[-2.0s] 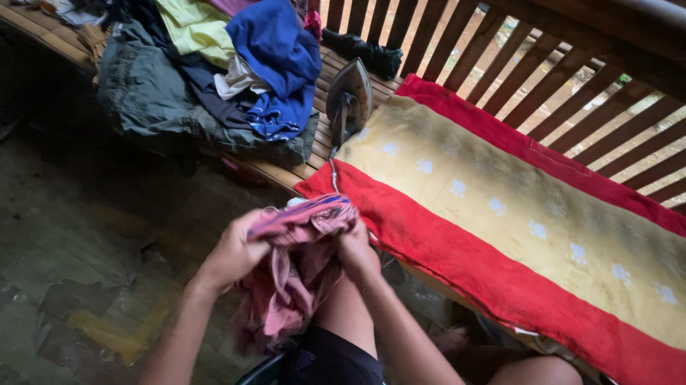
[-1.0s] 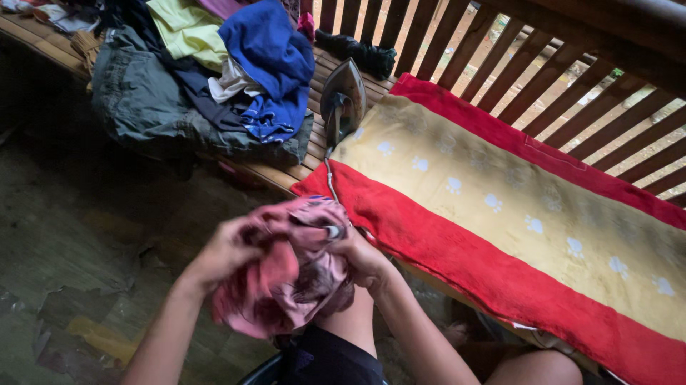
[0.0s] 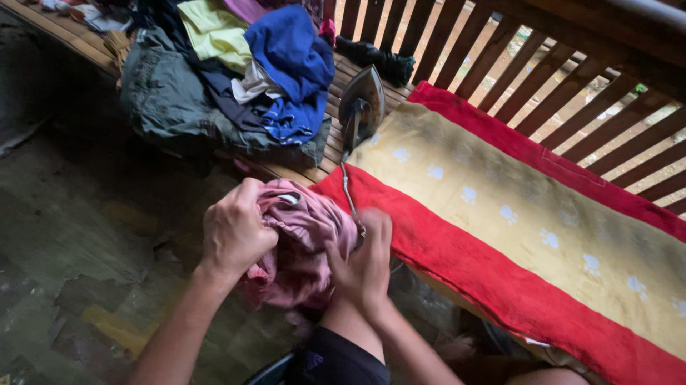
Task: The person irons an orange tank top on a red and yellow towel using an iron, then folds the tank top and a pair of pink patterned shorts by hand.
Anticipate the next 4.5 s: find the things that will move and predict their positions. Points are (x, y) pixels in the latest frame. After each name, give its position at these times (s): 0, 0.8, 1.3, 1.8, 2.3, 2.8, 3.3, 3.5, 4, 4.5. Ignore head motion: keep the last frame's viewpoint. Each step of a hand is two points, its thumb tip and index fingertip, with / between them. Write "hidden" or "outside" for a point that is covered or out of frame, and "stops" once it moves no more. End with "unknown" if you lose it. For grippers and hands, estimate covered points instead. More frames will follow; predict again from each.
pink patterned shorts: (295, 244) (302, 251) (334, 270) (298, 255) (308, 206) (264, 235) (309, 212) (288, 219) (273, 256) (206, 323)
left hand: (269, 206)/(263, 196) (300, 257)/(299, 229) (360, 316)/(352, 277) (228, 193)/(235, 199) (210, 215)/(226, 200) (153, 199)/(206, 181) (307, 244)/(305, 170) (300, 277)/(277, 206) (187, 315)/(167, 284) (151, 339)/(149, 308)
right hand: (325, 244)/(343, 222) (302, 264)/(305, 255) (294, 246)/(293, 244) (365, 239)/(363, 241) (486, 207)/(459, 199) (455, 231)/(453, 214) (283, 256)/(266, 248) (323, 265)/(320, 251) (341, 242)/(325, 223) (312, 238)/(312, 228)

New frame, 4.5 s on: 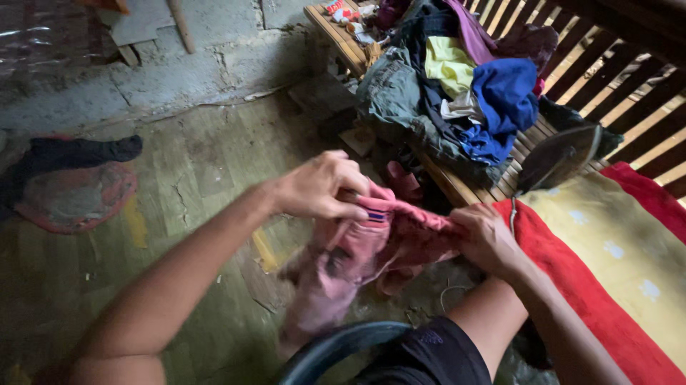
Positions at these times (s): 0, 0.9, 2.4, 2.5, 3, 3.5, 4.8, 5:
pink patterned shorts: (364, 244) (421, 211) (507, 272) (533, 279) (625, 369) outside (672, 370) (673, 374)
left hand: (360, 223)/(363, 207) (353, 183)/(355, 172) (438, 246)/(488, 180) (442, 253)/(496, 200) (469, 271)/(478, 275) (640, 273)/(621, 270) (541, 267)/(531, 251) (531, 278)/(519, 265)
right hand: (453, 236)/(457, 229) (492, 219)/(492, 201) (558, 241)/(573, 234) (599, 258)/(627, 251) outside outside outside outside

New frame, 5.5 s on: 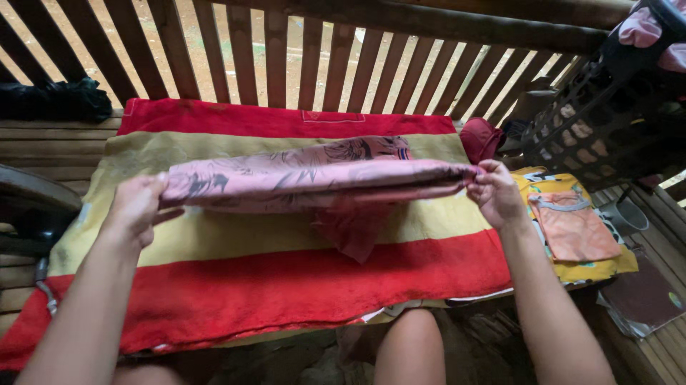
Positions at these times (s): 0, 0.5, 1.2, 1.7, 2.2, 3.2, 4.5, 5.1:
pink patterned shorts: (322, 184) (316, 194) (311, 205) stops
left hand: (163, 179)/(172, 182) (173, 196)/(186, 194) (182, 241)/(174, 234) (323, 300)/(319, 263) (341, 244)/(337, 243) (331, 242)/(327, 240) (332, 265)/(337, 256) (336, 260)/(337, 250)
right hand: (481, 177)/(486, 163) (392, 247)/(403, 234) (390, 285)/(392, 280) (399, 283)/(397, 269) (391, 242)/(398, 243) (389, 247)/(395, 248) (384, 261)/(377, 255) (360, 264)/(362, 254)

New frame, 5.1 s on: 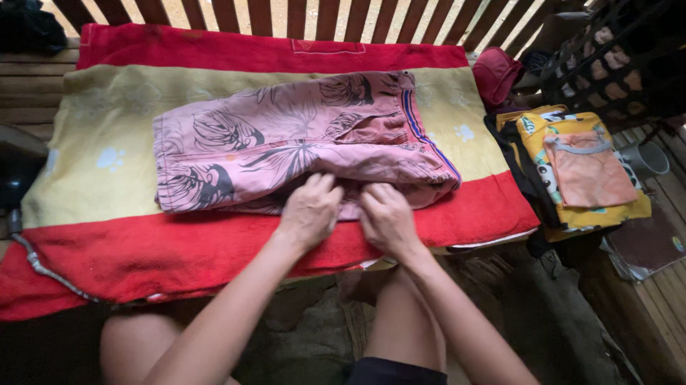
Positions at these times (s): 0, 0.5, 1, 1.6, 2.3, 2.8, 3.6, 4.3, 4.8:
left hand: (336, 208)/(337, 197) (334, 214)/(331, 179) (318, 232)/(310, 193) (319, 234)/(309, 196) (319, 242)/(309, 196) (319, 243)/(307, 197) (243, 206)/(239, 204) (187, 193)/(161, 199) (167, 185)/(160, 189)
right hand: (361, 212)/(364, 201) (343, 207)/(342, 182) (366, 212)/(373, 182) (365, 215)/(372, 185) (340, 222)/(335, 188) (338, 224)/(332, 187) (385, 211)/(391, 193) (450, 185)/(452, 178) (457, 181)/(451, 176)

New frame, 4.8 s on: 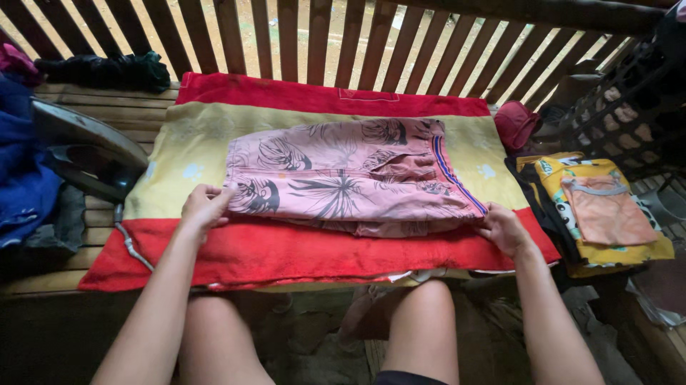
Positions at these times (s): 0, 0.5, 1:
pink patterned shorts: (348, 178) (351, 176) (357, 190)
left hand: (231, 194)/(224, 198) (245, 177)/(248, 185) (245, 215)/(222, 195)
right hand: (483, 211)/(477, 206) (473, 206)/(476, 207) (477, 231)/(493, 207)

